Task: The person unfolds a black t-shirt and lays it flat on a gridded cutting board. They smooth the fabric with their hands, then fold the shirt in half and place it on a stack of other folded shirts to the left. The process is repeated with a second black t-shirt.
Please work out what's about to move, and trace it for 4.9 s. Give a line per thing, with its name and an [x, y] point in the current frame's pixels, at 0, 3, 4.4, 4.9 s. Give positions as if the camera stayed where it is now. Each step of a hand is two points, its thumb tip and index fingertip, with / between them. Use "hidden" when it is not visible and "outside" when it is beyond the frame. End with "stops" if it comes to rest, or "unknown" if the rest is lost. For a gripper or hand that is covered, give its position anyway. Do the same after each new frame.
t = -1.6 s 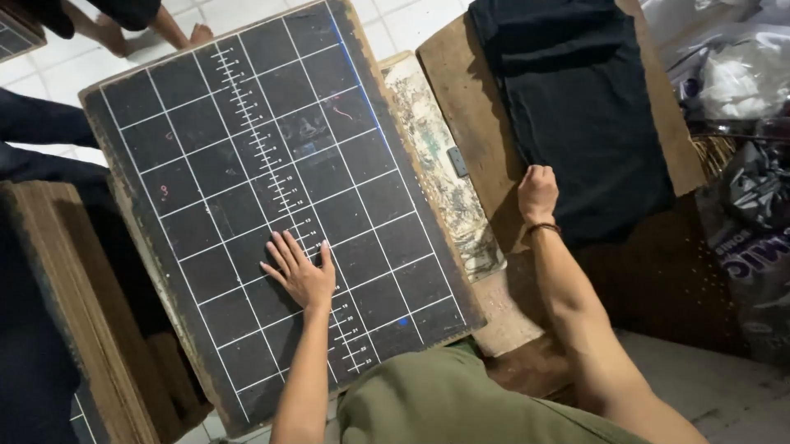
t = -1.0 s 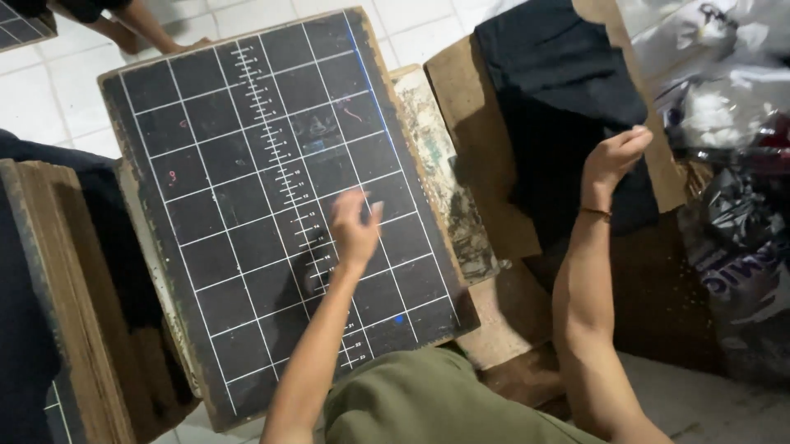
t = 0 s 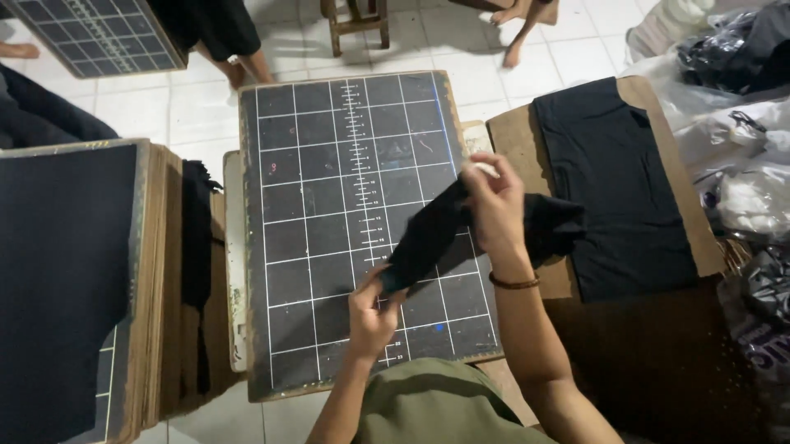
black t-shirt panel: [451, 228] [214, 349] hidden [352, 163]
black t-shirt panel: [537, 226] [521, 234] [543, 213] [543, 213]
left hand: [406, 287]/[401, 273] [137, 337]/[106, 319] unknown
right hand: [466, 171]/[470, 161] [548, 219]/[558, 208] unknown

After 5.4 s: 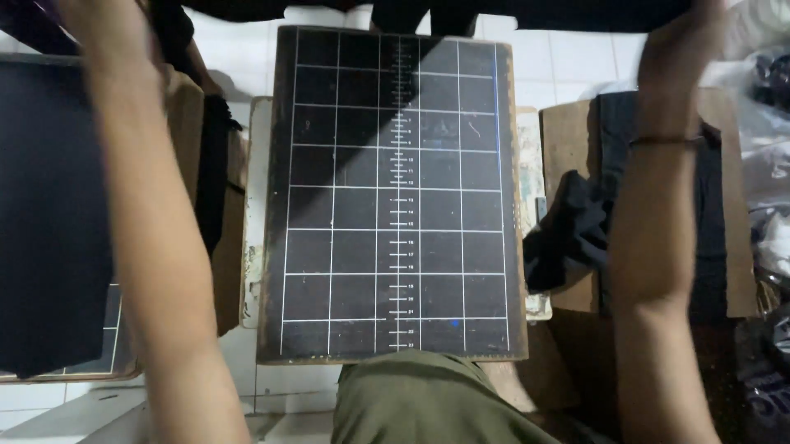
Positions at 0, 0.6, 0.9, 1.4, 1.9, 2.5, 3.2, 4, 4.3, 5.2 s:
black t-shirt panel: [403, 121] [394, 103] [395, 115] [395, 128] [393, 147] [393, 161] [392, 177] [394, 177] [393, 181] [392, 184]

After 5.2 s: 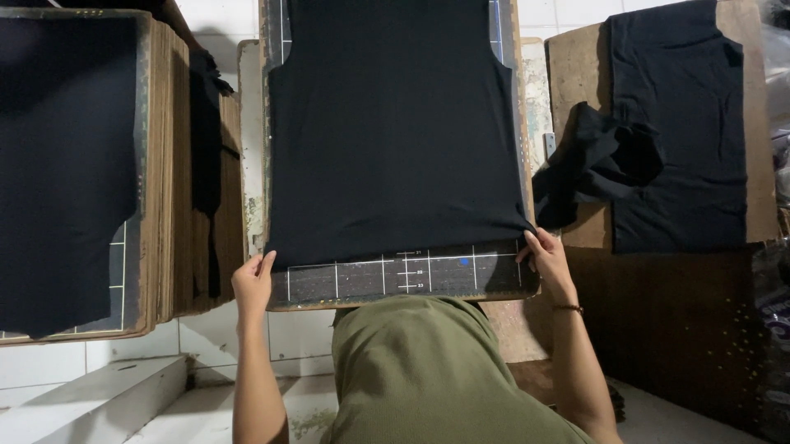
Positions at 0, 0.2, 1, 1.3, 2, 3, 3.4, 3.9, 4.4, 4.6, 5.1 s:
black t-shirt panel: [393, 121] [392, 121] [392, 122] [393, 124] [393, 158] [399, 121] [401, 106] [400, 100] [391, 106] stops
left hand: [271, 257]/[270, 263] [271, 259]/[270, 264] [271, 259]/[270, 263] [276, 257]/[270, 260] [305, 274]/[310, 268] [280, 106]/[255, 99] [282, 74]/[264, 61] [339, 62]/[318, 35] [495, 86]/[498, 64] [495, 83]/[498, 61] [500, 82]/[507, 57]
right hand: [529, 233]/[523, 238] [529, 234]/[523, 238] [529, 236]/[522, 238] [526, 235]/[521, 239] [502, 271]/[504, 270] [513, 95]/[532, 83] [510, 64]/[526, 51] [499, 67]/[506, 64] [496, 72]/[500, 65] [497, 73]/[500, 70] [507, 66]/[516, 58]

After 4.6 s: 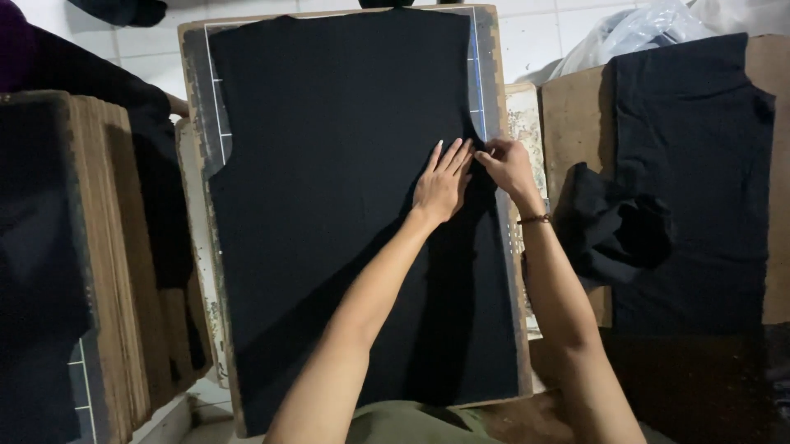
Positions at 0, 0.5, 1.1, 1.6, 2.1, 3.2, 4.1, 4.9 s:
black t-shirt panel: [358, 200] [356, 203] [357, 205] [359, 215] [359, 212] [346, 215] [360, 174] [365, 174]
left hand: [470, 177]/[474, 150] [477, 174]/[484, 145] [491, 180]/[493, 153] [495, 201]/[493, 167] [487, 226]/[488, 201] [289, 158]/[273, 143] [218, 68]/[213, 71] [218, 55]/[221, 55]
right hand: [474, 154]/[479, 148] [484, 154]/[496, 139] [504, 197]/[510, 179] [497, 212]/[504, 201] [508, 249]/[512, 232] [409, 189]/[410, 164] [232, 90]/[214, 57] [220, 88]/[209, 58]

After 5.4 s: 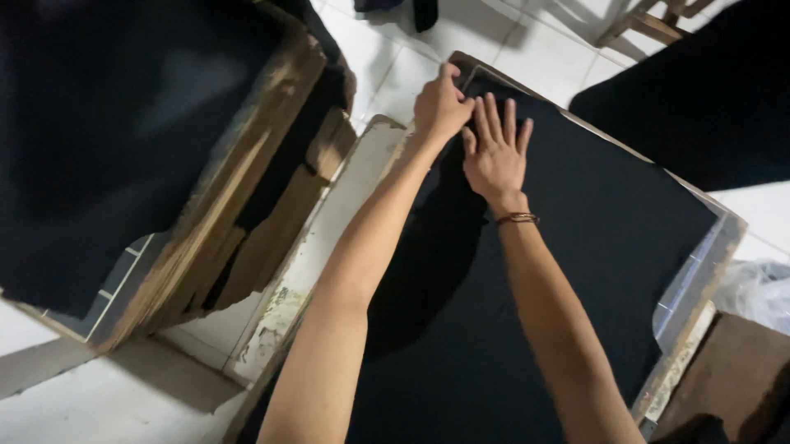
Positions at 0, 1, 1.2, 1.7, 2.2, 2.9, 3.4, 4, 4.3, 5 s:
black t-shirt panel: [518, 284] [476, 326] stops
left hand: [470, 98]/[459, 75] [368, 283]/[358, 258] outside/[335, 420] outside outside outside outside outside outside outside
right hand: [465, 132]/[477, 100] [357, 305]/[359, 262] [358, 409]/[358, 366] outside outside outside outside outside outside outside

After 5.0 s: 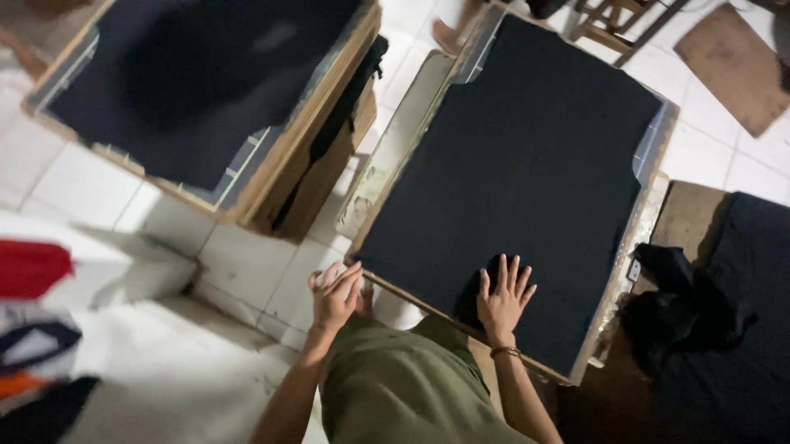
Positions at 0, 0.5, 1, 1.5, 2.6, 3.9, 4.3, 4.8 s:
left hand: [362, 278]/[364, 270] [427, 249]/[425, 215] [382, 252]/[396, 226] [354, 231]/[376, 218] [487, 217]/[482, 184] [525, 8]/outside outside outside
right hand: [482, 273]/[503, 256] [451, 269]/[471, 245] [454, 263]/[474, 241] [400, 236]/[427, 225] [542, 270]/[569, 253] [535, 269]/[555, 251] stops

